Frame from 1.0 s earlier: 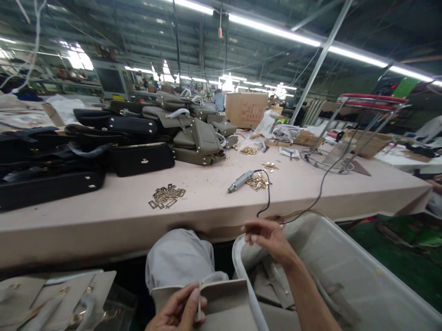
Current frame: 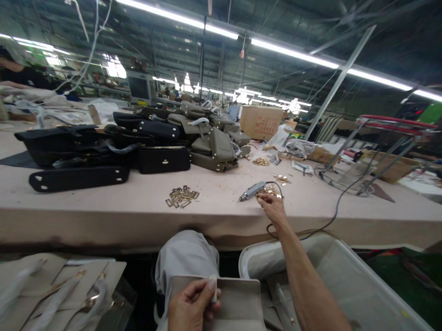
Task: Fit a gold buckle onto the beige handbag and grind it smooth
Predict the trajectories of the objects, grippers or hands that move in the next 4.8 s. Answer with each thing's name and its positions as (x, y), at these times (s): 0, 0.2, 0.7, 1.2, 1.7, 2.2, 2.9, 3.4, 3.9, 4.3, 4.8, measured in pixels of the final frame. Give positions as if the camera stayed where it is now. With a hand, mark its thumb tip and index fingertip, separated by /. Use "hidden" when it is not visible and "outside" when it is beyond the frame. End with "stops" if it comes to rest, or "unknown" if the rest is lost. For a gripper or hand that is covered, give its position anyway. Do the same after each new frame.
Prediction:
beige handbag: (231, 311) outside outside outside outside outside outside outside outside outside outside
gold buckle: (260, 194) (255, 217) (225, 273) (219, 281) (220, 282) (221, 282) (220, 277) (225, 278) (224, 270) stops
left hand: (218, 273)/(218, 280) (225, 266)/(225, 275) (226, 272)/(227, 268) (222, 282)/(225, 269) (223, 281)/(226, 275) (223, 277)/(225, 280) (225, 276)/(224, 281) (221, 276)/(224, 281) (224, 269)/(234, 273) (226, 269)/(235, 277) (228, 273)/(236, 266)
right hand: (262, 198)/(260, 199) (252, 225)/(253, 217) (228, 269)/(224, 263) (221, 274)/(219, 270) (221, 272)/(219, 270) (222, 273)/(221, 270) (227, 294)/(217, 280) (230, 275)/(223, 275) (225, 264)/(223, 256) (226, 263)/(224, 257) (228, 260)/(228, 254)

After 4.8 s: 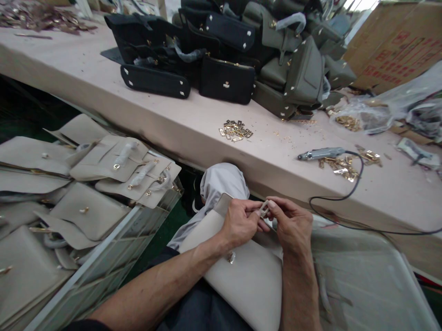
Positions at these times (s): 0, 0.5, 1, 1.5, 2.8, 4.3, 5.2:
beige handbag: (243, 268) (242, 269) (244, 270) (217, 225) (238, 253) (240, 258) (246, 249)
gold buckle: (264, 209) (263, 208) (260, 208) (253, 197) (261, 182) (255, 195) (253, 198)
left hand: (265, 212)/(274, 211) (274, 215)/(269, 210) (263, 215)/(264, 221) (257, 197)/(255, 206) (252, 193)/(256, 200) (256, 199)/(263, 199) (261, 197)/(262, 203)
right hand: (268, 202)/(268, 198) (267, 203)/(267, 199) (261, 200)/(260, 201) (254, 187)/(252, 193) (266, 175)/(268, 173) (259, 191)/(259, 189) (257, 191)/(256, 193)

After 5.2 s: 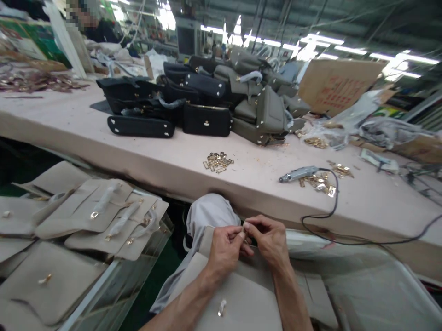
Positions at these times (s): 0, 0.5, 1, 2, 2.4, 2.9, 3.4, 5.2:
beige handbag: (243, 299) (247, 278) (245, 271) (250, 256) (253, 253) (251, 256) stops
gold buckle: (243, 231) (246, 226) (243, 225) (245, 222) stops
gray corded rotary tool: (299, 174) (299, 174) (316, 167) (316, 171) stops
right hand: (246, 223)/(246, 224) (297, 173)/(304, 177) (313, 167)/(316, 169) (315, 162)/(318, 165) stops

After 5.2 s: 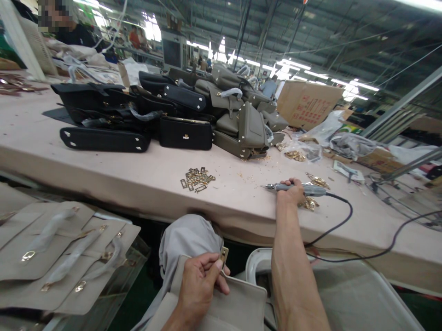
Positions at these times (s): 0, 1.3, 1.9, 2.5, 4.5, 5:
beige handbag: (231, 308) (230, 309) outside outside outside outside
gold buckle: (224, 255) (225, 254) (226, 262) (222, 265) (224, 263) (222, 261)
gray corded rotary tool: (297, 188) (302, 191) (308, 254) (289, 260) (308, 203) (302, 198)
left hand: (227, 259)/(227, 264) (227, 257)/(228, 263) (227, 268)/(232, 279) (225, 270)/(230, 282) (225, 270)/(229, 280) (226, 266)/(227, 272)
right hand: (292, 178)/(295, 183) (297, 180)/(302, 185) (288, 238)/(297, 237) (264, 238)/(272, 240) (304, 189)/(307, 196) unknown

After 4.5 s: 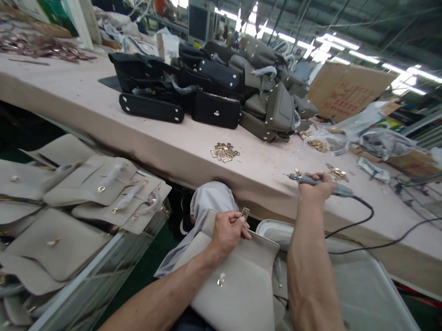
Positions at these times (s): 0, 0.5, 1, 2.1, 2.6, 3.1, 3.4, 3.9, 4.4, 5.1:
beige handbag: (235, 280) (238, 261) (240, 254) (242, 252) (242, 253) (242, 253) (238, 263) (234, 279) stops
gray corded rotary tool: (323, 185) (317, 181) (312, 178) (312, 176) (313, 176) (314, 179) (319, 186) (292, 207) stops
left hand: (246, 218)/(248, 226) (247, 215)/(246, 222) (246, 214)/(246, 220) (248, 213)/(246, 218) stops

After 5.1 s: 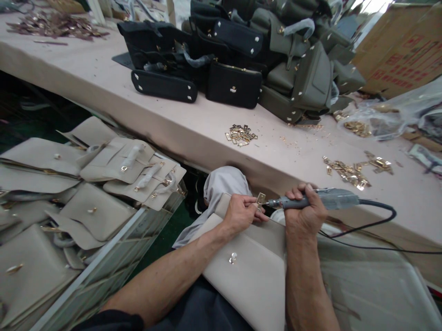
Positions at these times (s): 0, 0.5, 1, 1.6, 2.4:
gray corded rotary tool: (316, 200) (317, 200) (318, 201) (320, 203) (325, 206)
right hand: (307, 188)/(311, 189) (308, 189)/(312, 190) (307, 189)/(312, 189) (309, 191)/(314, 191) (297, 190)/(305, 190)

